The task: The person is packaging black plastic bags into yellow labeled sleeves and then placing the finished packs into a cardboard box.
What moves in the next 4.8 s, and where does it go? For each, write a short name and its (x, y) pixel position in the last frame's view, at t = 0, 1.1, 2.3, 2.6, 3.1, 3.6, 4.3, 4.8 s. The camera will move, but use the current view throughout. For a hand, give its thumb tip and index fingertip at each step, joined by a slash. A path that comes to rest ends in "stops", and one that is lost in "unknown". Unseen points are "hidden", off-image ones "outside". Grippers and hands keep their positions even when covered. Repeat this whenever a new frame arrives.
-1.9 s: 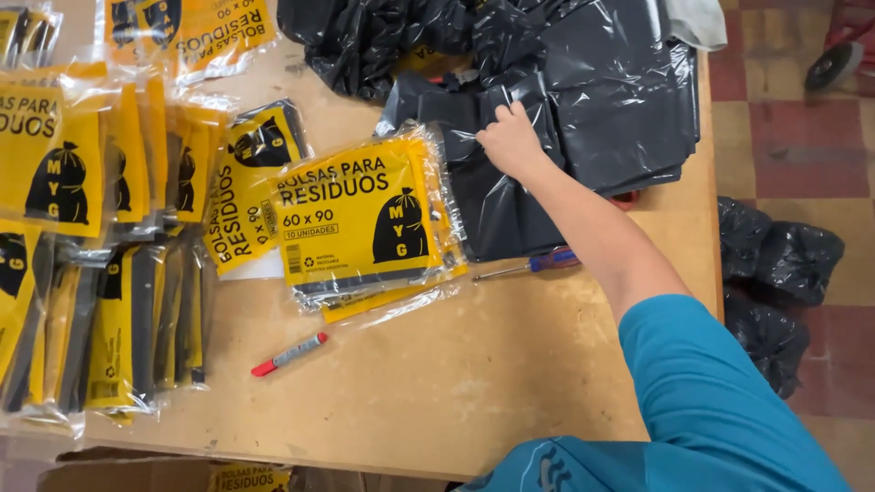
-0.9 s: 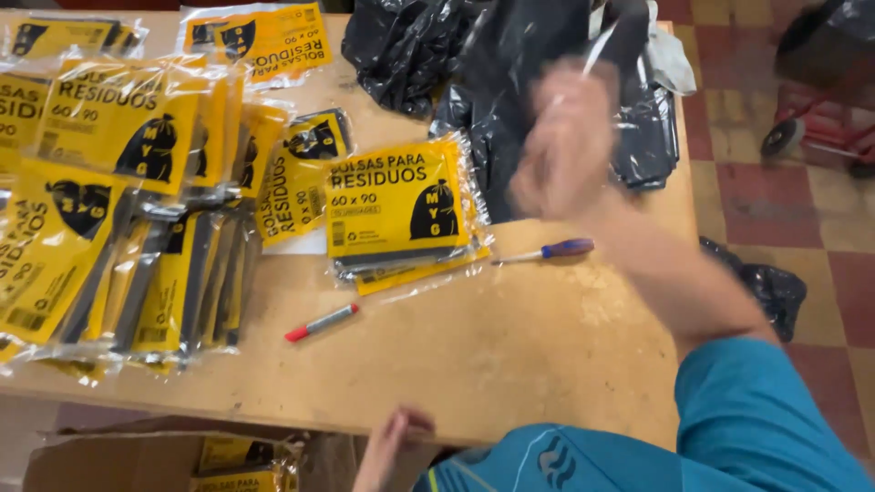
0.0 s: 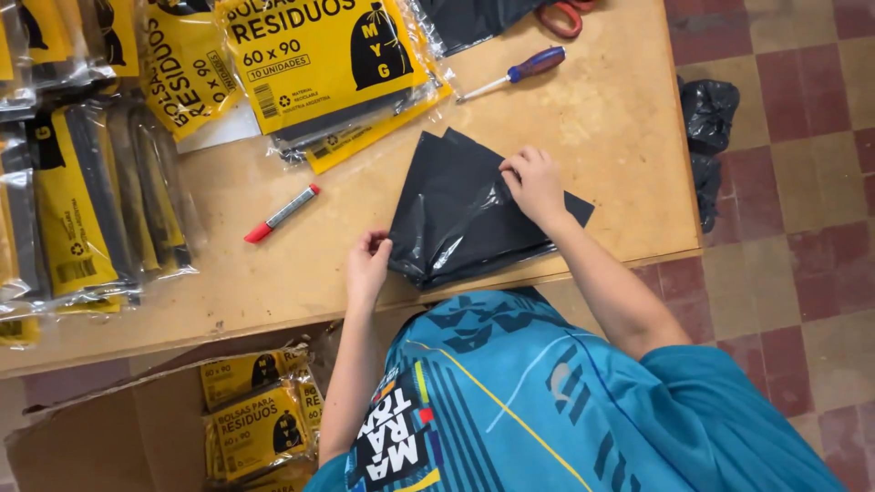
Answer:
black plastic bag: (468, 212) (432, 218) (386, 276) (383, 272) (344, 236) (389, 139) (306, 268) (342, 219)
left hand: (388, 241)/(387, 233) (335, 228)/(337, 221) (262, 227)/(272, 207) (387, 231)/(369, 235) (208, 277)/(210, 277) (244, 292)/(250, 321) outside (171, 308)/(170, 297)
right hand: (501, 174)/(502, 169) (470, 191)/(461, 174) (398, 232)/(402, 215) (354, 220)/(379, 210) (417, 117)/(405, 122) outside (458, 277)/(466, 243) (502, 189)/(490, 158)

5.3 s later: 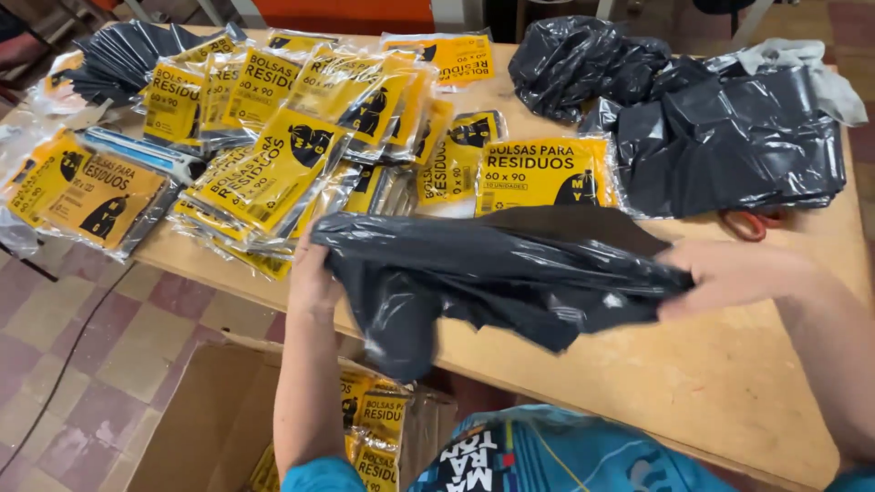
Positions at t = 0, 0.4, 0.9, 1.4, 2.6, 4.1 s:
black plastic bag: (492, 273) (520, 252) (601, 281) (671, 312) (641, 319) (683, 339)
left hand: (336, 238)/(333, 216) (377, 256)/(390, 251) (478, 265)/(482, 255) (612, 289)/(599, 289) (624, 327)/(608, 291) (682, 343)/(671, 324)
right hand: (681, 312)/(674, 288) (686, 278)/(679, 264) (829, 335)/(820, 275) (831, 327)/(834, 365) (699, 355)/(706, 319) (723, 373)/(710, 319)

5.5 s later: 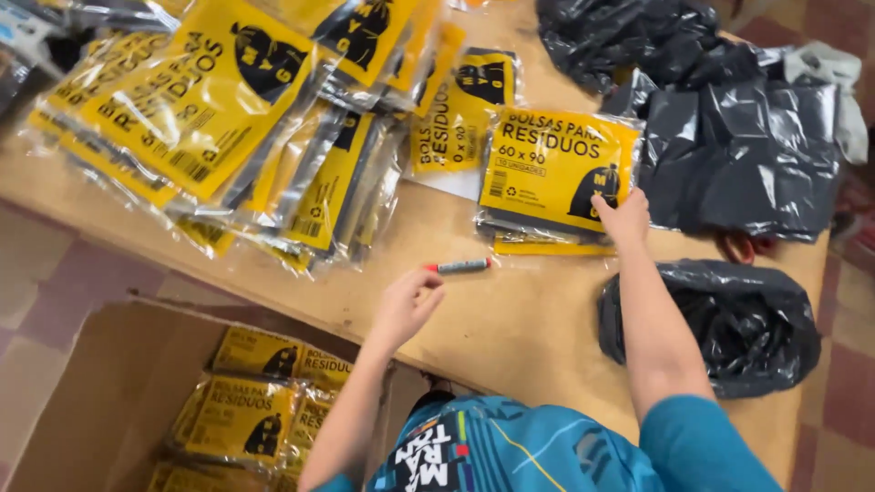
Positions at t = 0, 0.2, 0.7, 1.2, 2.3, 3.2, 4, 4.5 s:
bunch of yellow bag packs: (561, 171) (560, 169) (559, 174) (566, 185) (554, 347) (540, 339) stops
yellow bag pack: hidden hidden hidden hidden (577, 172) (563, 168) (590, 167) (611, 313)
left hand: (444, 288)/(442, 279) (488, 220)/(480, 203) (516, 172)/(490, 168) (535, 169)/(516, 159) (503, 331)/(485, 315) (500, 180)/(496, 178) (563, 172)/(548, 161) (567, 303)/(553, 291)
right hand: (593, 197)/(631, 191) (593, 197)/(628, 191) (594, 203)/(618, 202) (596, 208)/(619, 208) (635, 364)/(641, 363) (566, 212)/(566, 209) (571, 230)/(579, 206) (659, 308)/(652, 301)

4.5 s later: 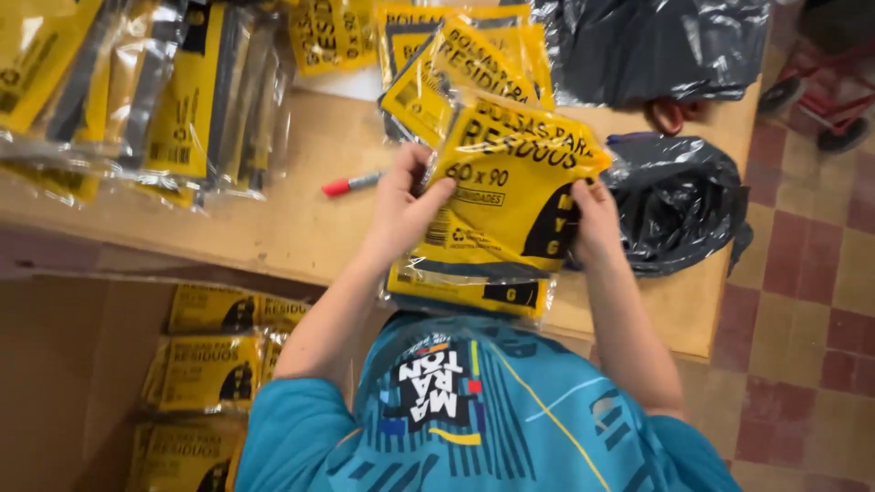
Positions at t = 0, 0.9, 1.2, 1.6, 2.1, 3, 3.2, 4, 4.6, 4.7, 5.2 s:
yellow bag pack: (513, 184) (513, 240) (482, 243) (470, 250) (480, 251) (487, 251) (487, 251) (487, 251) hidden hidden hidden
yellow bag pack: (462, 75) (462, 75) (462, 75) (462, 75) (511, 107) (519, 103) (525, 111) (583, 223) (490, 239) stops
bunch of yellow bag packs: (417, 38) (417, 38) (417, 38) (417, 38) (417, 38) (417, 38) (417, 38) (417, 38) (417, 38) (469, 80) (462, 54)
left hand: (455, 177)/(438, 166) (414, 210)/(419, 207) (413, 215)/(408, 211) (418, 206)/(402, 183) (412, 192)/(409, 204) (534, 185)/(526, 184) (532, 194)/(528, 201) (470, 218)/(476, 203) (423, 166)/(401, 162) (427, 120)/(399, 110) (406, 71)/(388, 70)
right hand: (572, 176)/(567, 171) (588, 178)/(585, 193) (532, 228)/(548, 234) (528, 257)/(539, 247) (559, 149)/(550, 167) (550, 126)/(543, 115) (572, 120)/(567, 111) (676, 147)/(651, 137) (541, 149)/(553, 131) (529, 136)/(545, 114) (512, 124)/(525, 98)

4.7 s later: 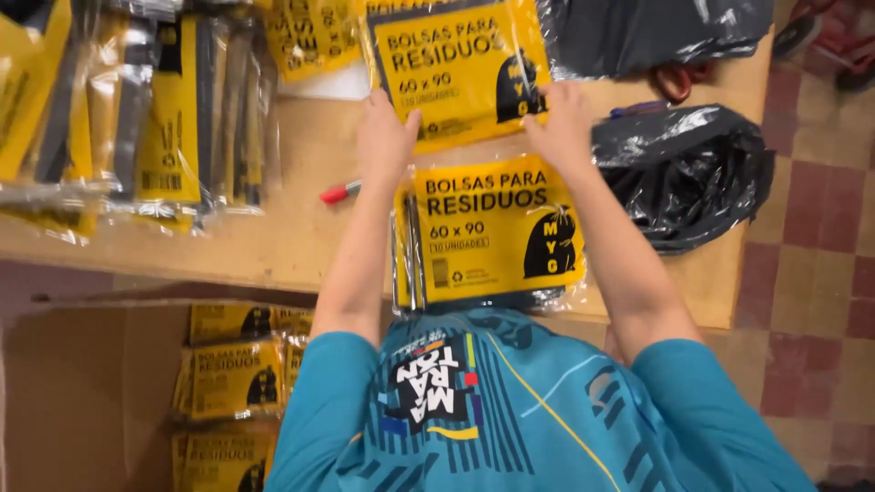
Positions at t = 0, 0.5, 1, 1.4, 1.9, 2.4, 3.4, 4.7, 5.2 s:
bunch of yellow bag packs: (458, 71) (447, 45) (548, 6) (568, 194) (514, 246) (500, 244) (495, 246) (475, 261) (474, 253)
left hand: (419, 113)/(388, 106) (392, 63)/(374, 63) (505, 63)/(490, 52) (448, 202)/(446, 181) (458, 238)/(437, 225) (454, 235)/(436, 239) (448, 246)/(429, 237) (443, 258)/(421, 233) (440, 252)/(420, 229)
right hand: (527, 119)/(542, 94) (508, 107)/(519, 78) (543, 87)/(563, 61) (687, 185)/(682, 187) (612, 215)/(606, 208) (593, 226)/(587, 223) (556, 242)/(581, 228) (528, 247)/(546, 224) (530, 249)/(561, 228)

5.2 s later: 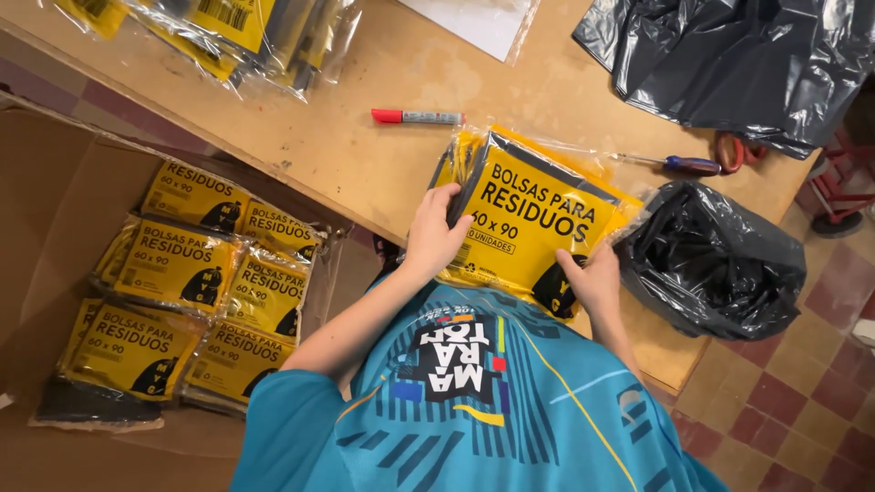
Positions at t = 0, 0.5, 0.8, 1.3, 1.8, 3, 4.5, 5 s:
bunch of yellow bag packs: (536, 225) (538, 222) (548, 228) (539, 223) (542, 169) hidden hidden (377, 198)
yellow bag pack: (265, 294) (265, 294) (265, 294) (265, 294) (265, 294) (265, 294) (268, 290) (258, 313)
left hand: (471, 216)/(459, 186) (477, 218)/(455, 187) (500, 224)/(479, 194) (493, 215)/(464, 176) (496, 160)/(454, 126) (263, 306)/(257, 300) (253, 298)/(248, 284) (241, 328)/(239, 318)
right hand: (552, 249)/(585, 242) (555, 253)/(581, 245) (575, 245)/(580, 243) (559, 227)/(600, 233) (571, 177)/(618, 165) (307, 206)/(290, 154) (295, 194)/(269, 150) (308, 181)/(316, 146)

